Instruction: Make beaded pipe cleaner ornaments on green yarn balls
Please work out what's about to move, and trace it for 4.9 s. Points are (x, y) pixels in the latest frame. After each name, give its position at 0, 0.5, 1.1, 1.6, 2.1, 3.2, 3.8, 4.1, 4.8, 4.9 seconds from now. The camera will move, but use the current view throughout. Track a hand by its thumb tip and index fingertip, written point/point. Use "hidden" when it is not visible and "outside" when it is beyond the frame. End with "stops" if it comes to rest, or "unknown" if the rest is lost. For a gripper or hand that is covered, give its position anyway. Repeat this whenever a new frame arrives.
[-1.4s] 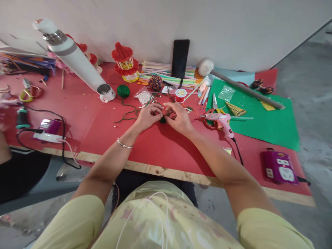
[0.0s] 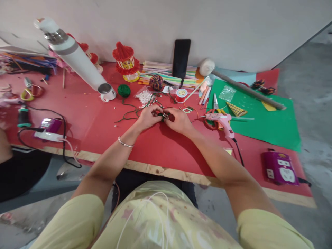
white bead ring on green stem: (165, 116) (166, 116) (166, 115) (166, 114) (166, 113) (164, 110) (165, 109) (169, 108) (173, 107) (173, 107)
left hand: (162, 118)/(163, 114) (162, 118)/(163, 115) (162, 116)/(163, 116) (163, 115)/(163, 116) (162, 117)/(163, 116) (162, 108)/(160, 110) (162, 112)/(162, 113) (165, 115)/(165, 116) (162, 115)/(163, 116) (160, 115)/(162, 117)
right hand: (166, 119)/(163, 112) (168, 115)/(166, 114) (167, 113)/(166, 113) (166, 117)/(165, 115) (168, 116)/(164, 114) (169, 117)/(163, 113) (170, 114)/(164, 109) (163, 115)/(163, 114) (170, 113)/(170, 115) (170, 113)/(170, 115)

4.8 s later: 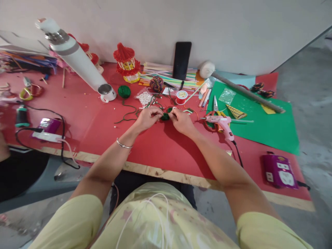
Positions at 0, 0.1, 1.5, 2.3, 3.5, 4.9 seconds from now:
left hand: (162, 116)/(163, 117) (160, 117)/(162, 118) (165, 120)/(168, 115) (168, 120)/(163, 113) (167, 119)/(167, 116) (165, 117)/(167, 116)
right hand: (170, 115)/(170, 117) (171, 115)/(170, 116) (169, 115)/(169, 118) (169, 114)/(167, 113) (169, 116)/(168, 117) (166, 126)/(167, 118)

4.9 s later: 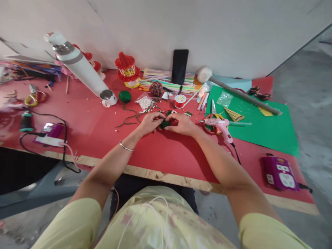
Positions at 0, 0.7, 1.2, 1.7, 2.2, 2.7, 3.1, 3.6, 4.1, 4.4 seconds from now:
small green yarn ball ornament: (164, 124) (165, 123) (166, 115) stops
left hand: (164, 120)/(166, 120) (164, 117)/(163, 117) (166, 118)/(166, 113) (166, 118)/(166, 112) (165, 118)/(165, 113) stops
right hand: (166, 129)/(166, 122) (167, 123)/(166, 115) (170, 117)/(170, 108) (167, 117)/(166, 110) (167, 117)/(168, 114) (167, 118)/(167, 113) (167, 117)/(169, 109) (168, 117)/(170, 106) (171, 113)/(169, 113) (172, 112)/(170, 111)

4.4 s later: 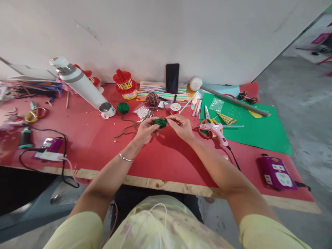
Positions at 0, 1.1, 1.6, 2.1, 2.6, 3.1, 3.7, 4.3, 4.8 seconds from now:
right hand: (168, 120)/(166, 120) (169, 123)/(165, 123) (165, 124)/(164, 126) (165, 124)/(163, 127) (167, 124)/(163, 123) (163, 126)/(161, 123) (165, 127)/(163, 125) (191, 110)/(189, 111) unknown

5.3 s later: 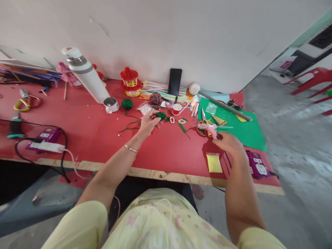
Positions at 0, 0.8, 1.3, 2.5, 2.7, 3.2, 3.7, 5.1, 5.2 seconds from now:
small green yarn ball ornament: (161, 116) (160, 113) (162, 112) (162, 114) (162, 113) (162, 112) (162, 113) (159, 110) (158, 109)
pink hot glue gun: (210, 129) (195, 115) (184, 105) (184, 105) (186, 104) (184, 105) (184, 105) (185, 105) (188, 103)

